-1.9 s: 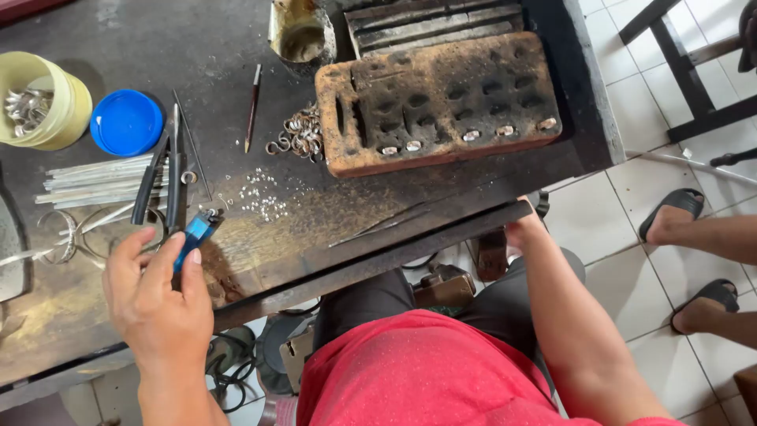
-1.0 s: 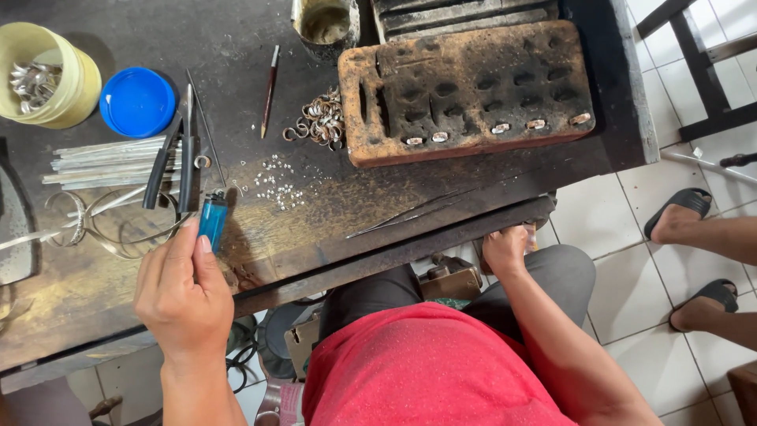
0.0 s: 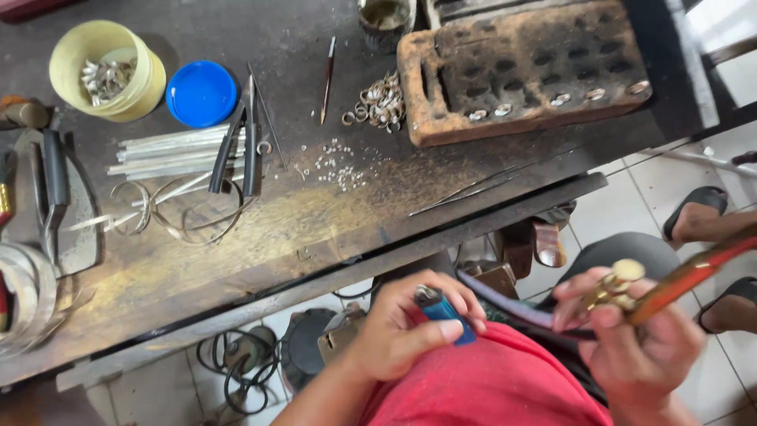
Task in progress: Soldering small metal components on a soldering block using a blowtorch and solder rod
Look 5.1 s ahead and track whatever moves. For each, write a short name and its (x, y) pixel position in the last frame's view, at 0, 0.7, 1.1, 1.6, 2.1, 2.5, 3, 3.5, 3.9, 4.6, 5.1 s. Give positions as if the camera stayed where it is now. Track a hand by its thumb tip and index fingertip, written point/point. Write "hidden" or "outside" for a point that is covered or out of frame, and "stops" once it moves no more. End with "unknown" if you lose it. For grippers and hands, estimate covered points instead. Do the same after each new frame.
blue lighter: (445, 314) (483, 322) (514, 288) (500, 263) (402, 158) (416, 160) (442, 155) (448, 160) (453, 159) (489, 201) (508, 255)
gooseneck blowtorch with brass handle: (707, 263) (564, 250) (553, 245) (531, 230) (533, 209) (525, 210) (527, 208) (540, 215) (533, 213) (562, 206) (556, 209)
left hand: (460, 326)/(464, 313) (525, 329)/(535, 291) (560, 307)/(578, 284) (560, 270)/(541, 261) (407, 149)/(412, 126) (348, 107)/(449, 147) (405, 112)/(471, 146) (375, 111)/(492, 144) (413, 108)/(500, 147) (442, 157)/(535, 190) (548, 272)/(559, 256)
right hand: (597, 315)/(606, 297) (545, 337)/(535, 307) (575, 330)/(547, 300) (549, 295)/(543, 265) (538, 266)/(532, 246) (528, 275)/(518, 270) (531, 275)/(522, 265) (537, 280)/(533, 255) (532, 282)/(525, 259) (548, 276)/(544, 255) (555, 286)/(535, 296)

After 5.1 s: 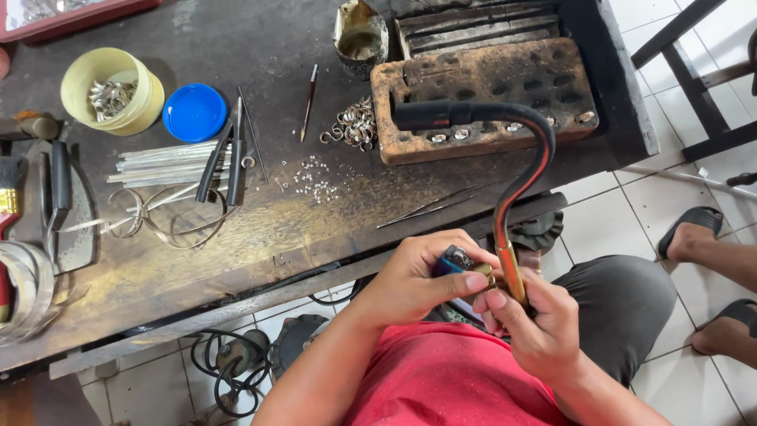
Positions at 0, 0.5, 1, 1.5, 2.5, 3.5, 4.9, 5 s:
blue lighter: (452, 263) (399, 207) (383, 177) (386, 175) (399, 187) (379, 168) (316, 284) (247, 274)
gooseneck blowtorch with brass handle: (500, 222) (509, 216) (464, 216) (471, 231) (482, 231) (466, 224) (553, 190) (604, 196)
left hand: (484, 279)/(497, 265) (388, 185)/(425, 183) (332, 129)/(410, 174) (320, 138)/(392, 159) (366, 158)/(427, 177) (350, 153)/(391, 161) (267, 289)/(352, 279) (273, 279)/(275, 244)
right hand: (494, 292)/(482, 302) (490, 279)/(487, 260) (468, 287)/(459, 284) (475, 288)/(480, 265) (478, 287)/(477, 283) (468, 282)/(470, 266) (538, 263)/(544, 230) (564, 259)/(569, 216)

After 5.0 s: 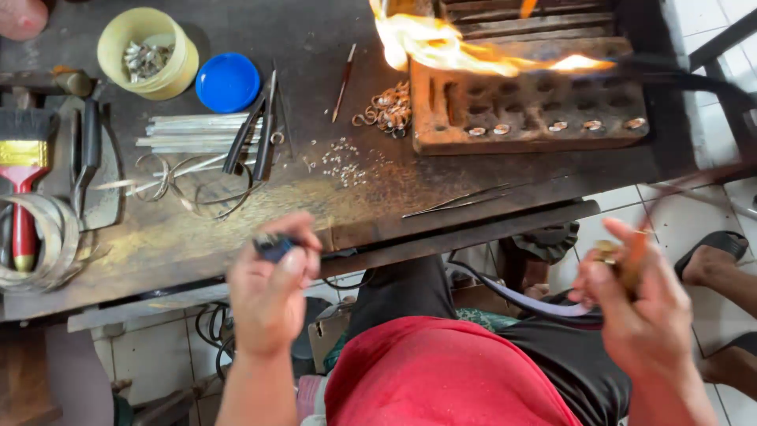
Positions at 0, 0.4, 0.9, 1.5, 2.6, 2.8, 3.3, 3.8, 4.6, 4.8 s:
blue lighter: (273, 248) (226, 220) (195, 223) stops
gooseneck blowtorch with brass handle: (651, 207) (648, 260) (655, 242) (650, 219) (645, 214) (670, 218) (625, 236) (612, 236) (605, 219) (600, 214)
thin solder rod: (283, 109) (283, 109) (283, 109) (282, 93) (249, 167) (279, 233) (330, 210) (353, 189) (430, 223) (421, 226)
metal tweezers: (459, 201) (459, 201) (459, 201) (459, 201) (459, 201) (459, 201) (459, 201) (459, 201) (466, 203) (463, 185)
left hand: (302, 256)/(307, 221) (226, 234)/(207, 197) (275, 187)/(255, 166) (283, 123)/(266, 126) (251, 146)/(233, 145) (268, 222)/(283, 206) (347, 212)/(350, 203) (364, 189)/(366, 180) (424, 223)/(431, 220) (428, 225)/(435, 217)
right hand: (597, 267)/(609, 224) (659, 234)/(645, 218) (648, 244)/(641, 245) (645, 266)/(650, 267) (644, 269)/(653, 275) (651, 260)/(653, 259) (623, 282)/(628, 272) (608, 283)/(620, 286) (597, 275)/(609, 279) (595, 275)/(614, 290)

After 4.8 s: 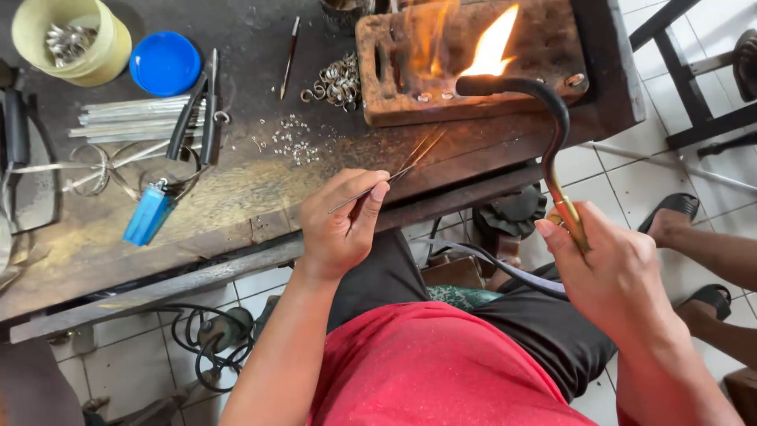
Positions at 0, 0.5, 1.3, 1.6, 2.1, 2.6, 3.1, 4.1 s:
gooseneck blowtorch with brass handle: (549, 168) (585, 179) (570, 200) (567, 201) (561, 203) stops
thin solder rod: (373, 189) (353, 170) (379, 130) (383, 130) (384, 130) (387, 124) stops
metal tweezers: (418, 151) (382, 130) stops
left hand: (380, 188)/(386, 180) (357, 174)/(361, 165) (387, 151)/(388, 133) (389, 152)/(390, 135) (393, 149)/(394, 134) stops
right hand: (548, 228)/(567, 240) (572, 227)/(575, 230) (561, 237)/(566, 232) (557, 239)/(568, 236) (551, 242)/(562, 236) stops

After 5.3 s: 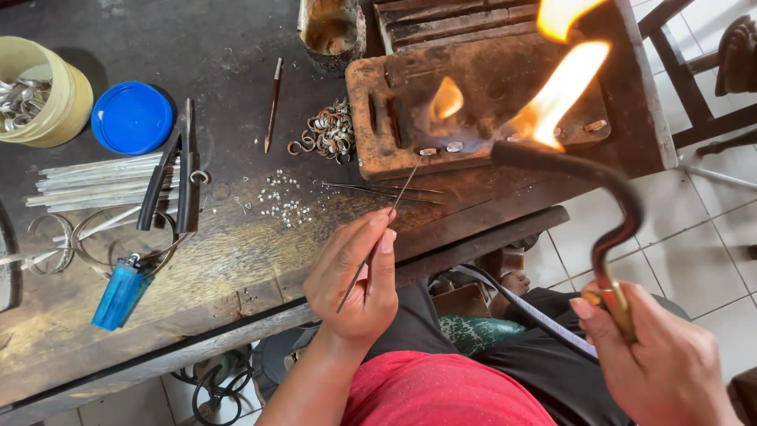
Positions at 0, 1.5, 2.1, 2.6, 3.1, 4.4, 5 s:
gooseneck blowtorch with brass handle: (600, 254) (593, 245) (591, 242) (635, 243) (617, 244) (614, 258) (605, 259)
thin solder rod: (377, 239) (373, 231) (373, 235) (374, 240) (372, 240) (389, 232) (395, 231)
left hand: (386, 237)/(386, 222) (378, 237)/(378, 218) (380, 235)/(381, 222) (381, 238)/(382, 223) (380, 238)/(381, 222) (394, 236)/(395, 223) (400, 235)/(404, 222)
right hand: (587, 310)/(597, 305) (583, 304)/(591, 301) (588, 296)/(583, 284) (608, 294)/(610, 293) (599, 299)/(601, 296) (591, 304)/(595, 296) (589, 305)/(591, 292)

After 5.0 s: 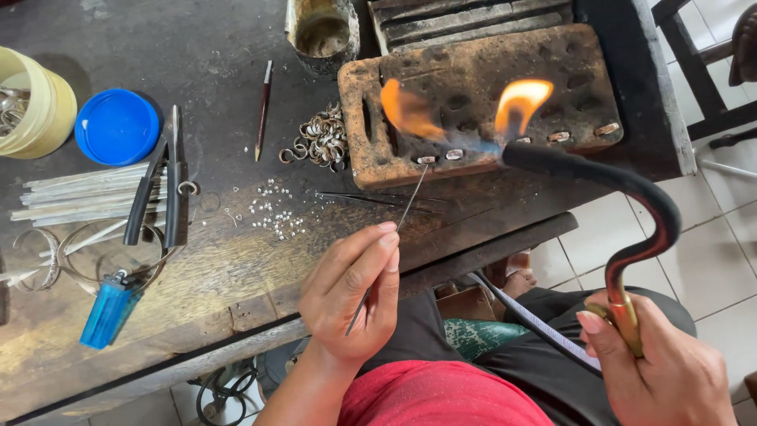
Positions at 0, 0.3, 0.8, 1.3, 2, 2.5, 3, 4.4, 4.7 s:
gooseneck blowtorch with brass handle: (614, 271) (583, 269) (614, 268) (634, 271) (594, 275) (623, 274) (641, 274) (631, 277) (629, 277)
thin solder rod: (387, 250) (390, 248) (385, 249) (379, 248) (381, 245) (401, 239) (401, 232) stops
left hand: (392, 253)/(396, 240) (397, 251)/(398, 238) (389, 252)/(390, 240) (387, 247)/(388, 234) (387, 250)/(387, 234) (408, 241)/(409, 228) (406, 240)/(409, 223) (409, 238)/(415, 221) (411, 237)/(415, 221)
right hand: (596, 319)/(598, 305) (578, 322)/(579, 307) (592, 317)/(598, 303) (602, 316)/(610, 304) (586, 327)/(588, 312) (606, 323)/(608, 315) (613, 318)/(617, 310) (604, 321)/(609, 312) (605, 320)/(608, 313)

